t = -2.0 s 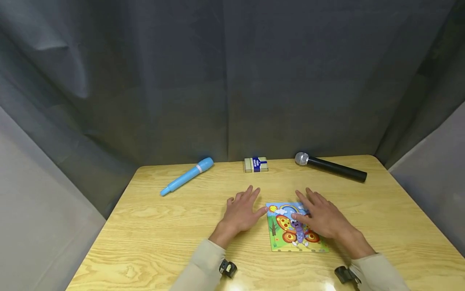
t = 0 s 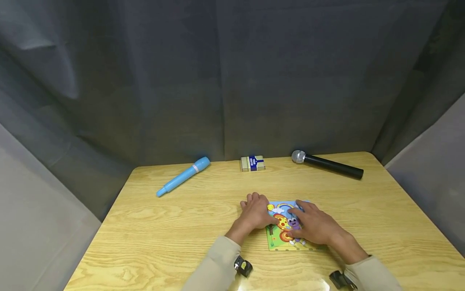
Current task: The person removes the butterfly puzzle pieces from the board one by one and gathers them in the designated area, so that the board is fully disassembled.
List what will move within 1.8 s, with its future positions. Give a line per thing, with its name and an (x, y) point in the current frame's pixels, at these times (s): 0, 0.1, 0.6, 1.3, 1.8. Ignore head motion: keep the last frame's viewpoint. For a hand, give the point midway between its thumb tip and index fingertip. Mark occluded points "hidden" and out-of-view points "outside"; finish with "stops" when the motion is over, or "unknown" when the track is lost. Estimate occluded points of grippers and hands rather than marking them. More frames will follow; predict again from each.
puzzle piece with yellow sun: (275, 209) (275, 210) (274, 209) (271, 207) (262, 209)
left hand: (279, 212) (279, 212) (280, 210) (276, 206) (265, 207)

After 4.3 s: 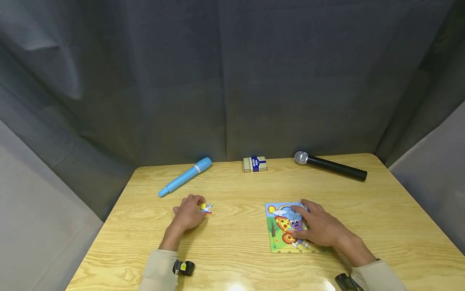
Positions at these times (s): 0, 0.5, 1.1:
left hand: (212, 205) (226, 201) (256, 205)

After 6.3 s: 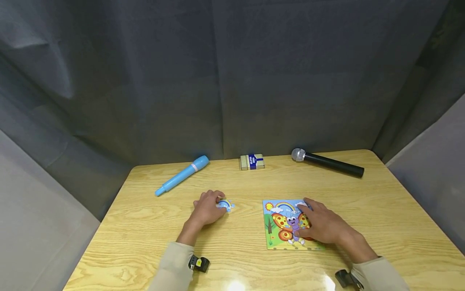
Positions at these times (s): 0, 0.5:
left hand: (232, 201) (252, 198)

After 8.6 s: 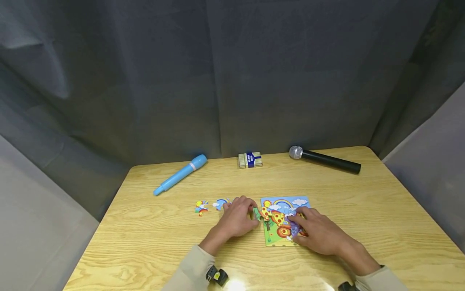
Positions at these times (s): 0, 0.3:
green puzzle piece with tree and yellow wing: (262, 214) (251, 213)
left hand: (263, 213) (252, 213)

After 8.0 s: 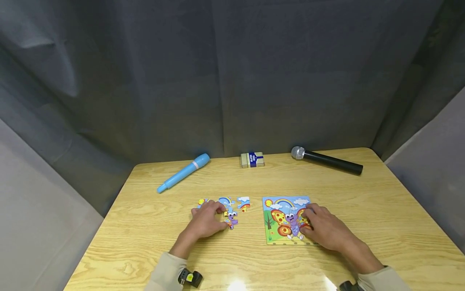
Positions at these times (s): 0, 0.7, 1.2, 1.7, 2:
left hand: (233, 217) (228, 216) (238, 213) (256, 215) (266, 216)

